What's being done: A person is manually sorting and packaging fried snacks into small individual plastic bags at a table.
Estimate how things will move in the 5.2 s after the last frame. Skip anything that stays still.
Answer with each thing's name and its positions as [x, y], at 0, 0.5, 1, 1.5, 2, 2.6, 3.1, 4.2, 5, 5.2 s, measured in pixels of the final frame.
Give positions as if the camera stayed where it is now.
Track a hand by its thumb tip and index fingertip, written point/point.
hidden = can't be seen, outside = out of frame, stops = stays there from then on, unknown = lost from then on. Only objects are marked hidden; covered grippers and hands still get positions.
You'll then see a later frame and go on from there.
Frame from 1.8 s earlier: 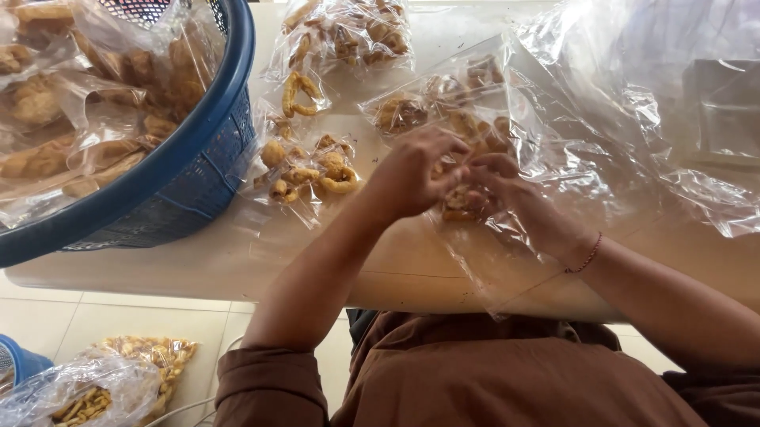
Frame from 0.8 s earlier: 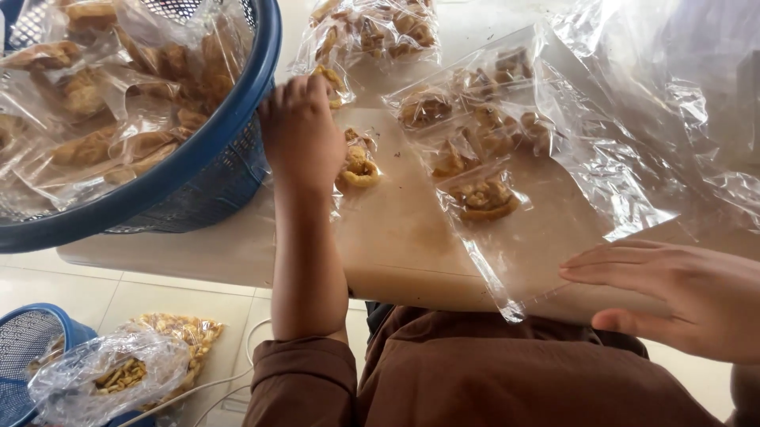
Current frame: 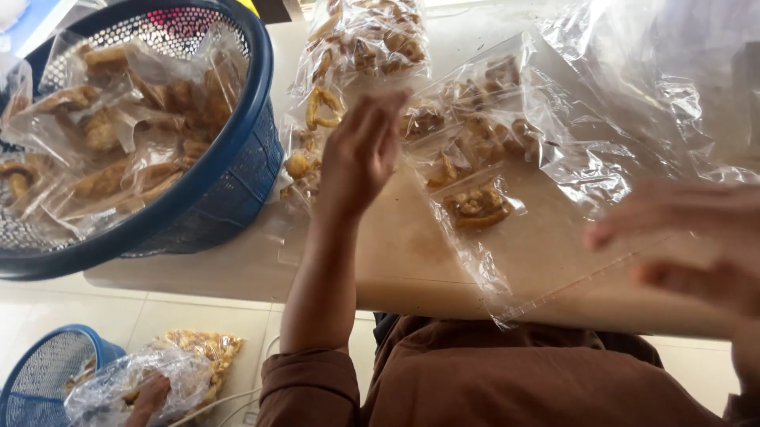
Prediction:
small clear bag of curled fried snack pieces: hidden [500, 199] [501, 194] [506, 207] [510, 229] [509, 227] [504, 228] [511, 230] [520, 223] [509, 223]
left hand: [393, 122]/[405, 98] [466, 166]/[451, 121] [488, 186]/[488, 150] [503, 224]/[506, 172] [502, 190]/[503, 174] [482, 177]/[505, 175] [493, 175]/[499, 167] [491, 182]/[497, 180] [492, 179]/[497, 171] [490, 182]/[493, 177]
right hand: [640, 274]/[595, 237] [478, 208]/[465, 187] [512, 188]/[503, 192] [532, 155]/[528, 165] [533, 160]/[521, 183] [536, 172]/[526, 169] [523, 189]/[519, 159] [525, 181]/[519, 170] [525, 174]/[522, 163] [526, 174]/[522, 166]

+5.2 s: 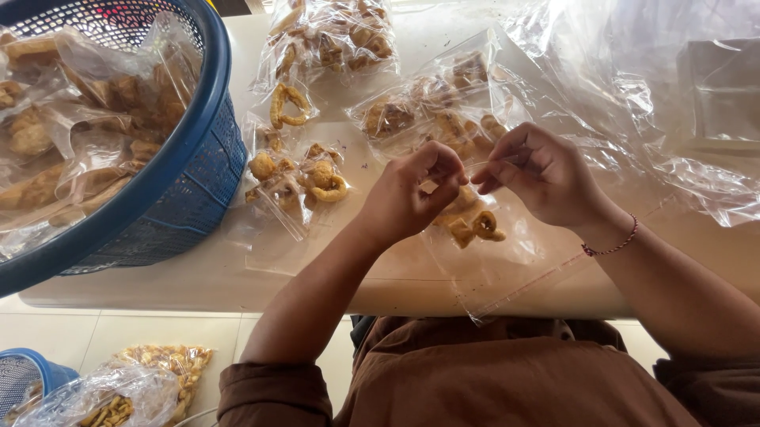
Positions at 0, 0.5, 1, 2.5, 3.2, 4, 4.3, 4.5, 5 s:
right hand: [493, 169]/[488, 161] [481, 186]/[487, 174] [487, 180]/[489, 172] [477, 183]/[478, 181] [477, 178]/[477, 170] [480, 179]/[479, 173] [480, 178]/[476, 169] [478, 183]/[476, 162] [478, 179]/[478, 170]

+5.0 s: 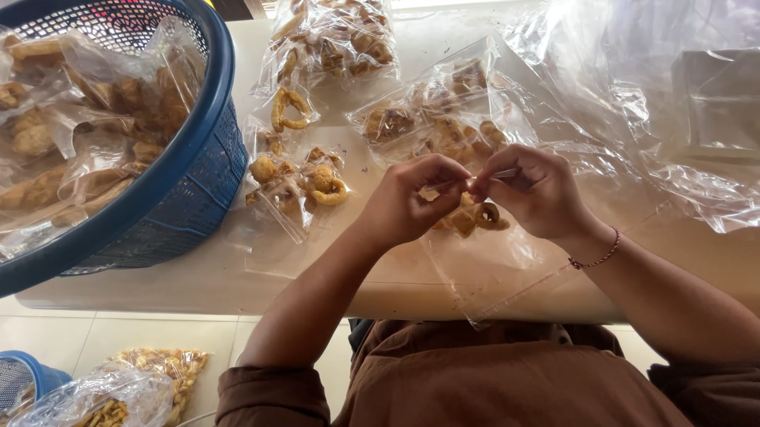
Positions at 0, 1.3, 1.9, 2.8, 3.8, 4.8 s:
small clear bag of curled fried snack pieces: [479, 211] [475, 211] [476, 209] [473, 206] [467, 182] [527, 135]
left hand: [461, 188]/[468, 183] [459, 188]/[466, 176] [461, 186]/[469, 183] [456, 186]/[463, 174] [449, 172]/[449, 160] [458, 177]/[444, 133]
right hand: [478, 185]/[478, 176] [474, 189]/[474, 172] [478, 183]/[479, 174] [475, 181]/[478, 169] [485, 193]/[471, 169] [562, 133]/[538, 112]

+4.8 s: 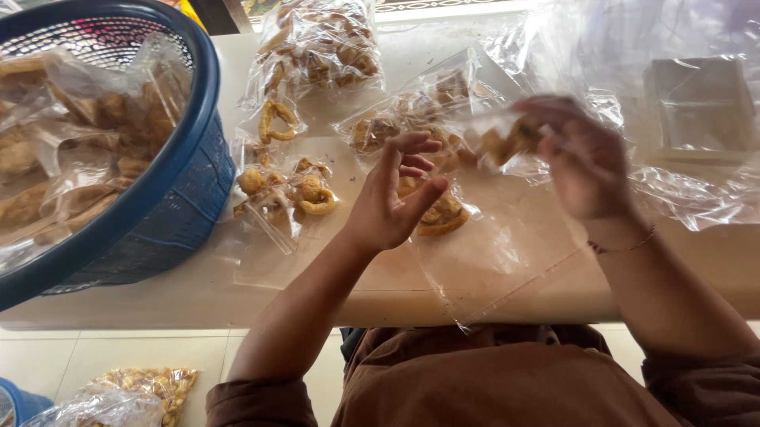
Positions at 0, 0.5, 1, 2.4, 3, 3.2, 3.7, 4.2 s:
small clear bag of curled fried snack pieces: [508, 141] [666, 83] [632, 92] [495, 188] [394, 138] [379, 133] hidden hidden
large clear bag partly filled with snack packets: [473, 181] [473, 181] [470, 177] [471, 171] [467, 169] [461, 165] [465, 163] [467, 163]
left hand: [444, 184]/[429, 141] [491, 277]/[491, 232] [487, 242]/[489, 226] [481, 202]/[481, 201] [482, 205]/[481, 205] [479, 203]/[478, 204] [389, 127]/[368, 95] [400, 139]/[370, 109]
right hand: [541, 139]/[518, 120] [719, 88]/[718, 48] [666, 94]/[667, 58] [493, 197]/[485, 184] [396, 150]/[378, 111] [382, 142]/[363, 107] [395, 138]/[378, 109] [392, 163]/[379, 122]

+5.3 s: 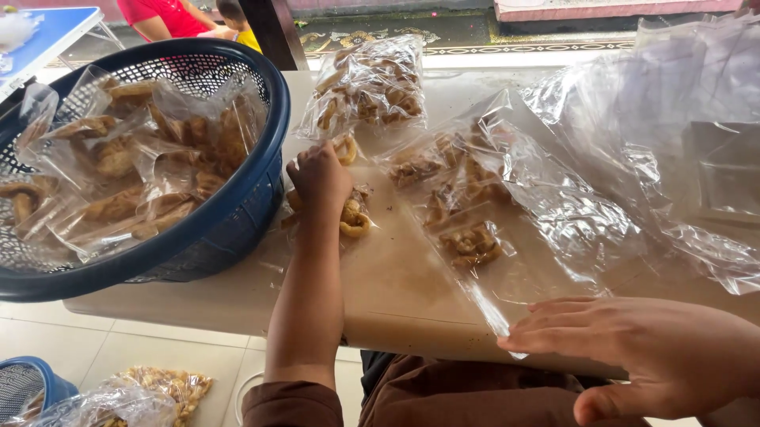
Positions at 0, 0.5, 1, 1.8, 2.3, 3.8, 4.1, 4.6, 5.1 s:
small clear bag with a ring-shaped fried snack: [342, 149] [509, 213] [506, 217] [505, 228] [510, 261] [479, 260] [492, 263] stops
left hand: [336, 167]/[333, 151] [473, 210]/[516, 204] [473, 202]/[453, 138] [502, 235]/[498, 213] [493, 217]/[494, 197] [486, 206]/[495, 196] [482, 208]/[496, 205] [487, 211]/[494, 202] [488, 219]/[496, 216]
right hand: [577, 417]/[505, 350] [559, 204]/[546, 149] [510, 228]/[514, 159] [525, 198]/[516, 195] [516, 214]/[509, 203] [524, 210]/[519, 203] [530, 205]/[526, 200] [528, 216]/[531, 188] [527, 216]/[523, 213]

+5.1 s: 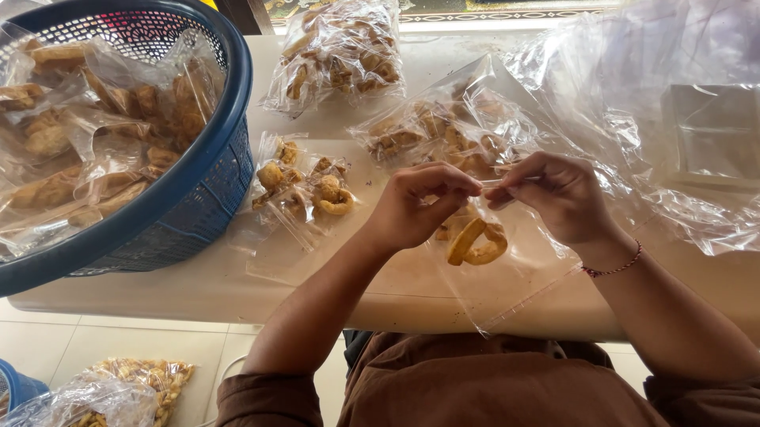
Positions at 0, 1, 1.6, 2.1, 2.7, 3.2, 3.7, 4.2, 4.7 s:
small clear bag with a ring-shaped fried snack: [477, 235] [473, 231] [473, 228] [485, 229] [479, 226] stops
left hand: [469, 190]/[477, 187] [468, 198]/[471, 186] [467, 198]/[477, 190] [468, 192]/[476, 191] [469, 194]/[478, 196] [466, 191]/[477, 188] [473, 196]/[478, 189] [457, 183]/[477, 171] [470, 194]/[481, 194]
right hand: [509, 186]/[504, 183] [502, 199]/[504, 190] [503, 192]/[510, 185] [501, 195]/[504, 184] [497, 194]/[500, 193] [496, 196]/[497, 181] [495, 197]/[499, 187] [504, 182]/[501, 176] [498, 192]/[502, 185]

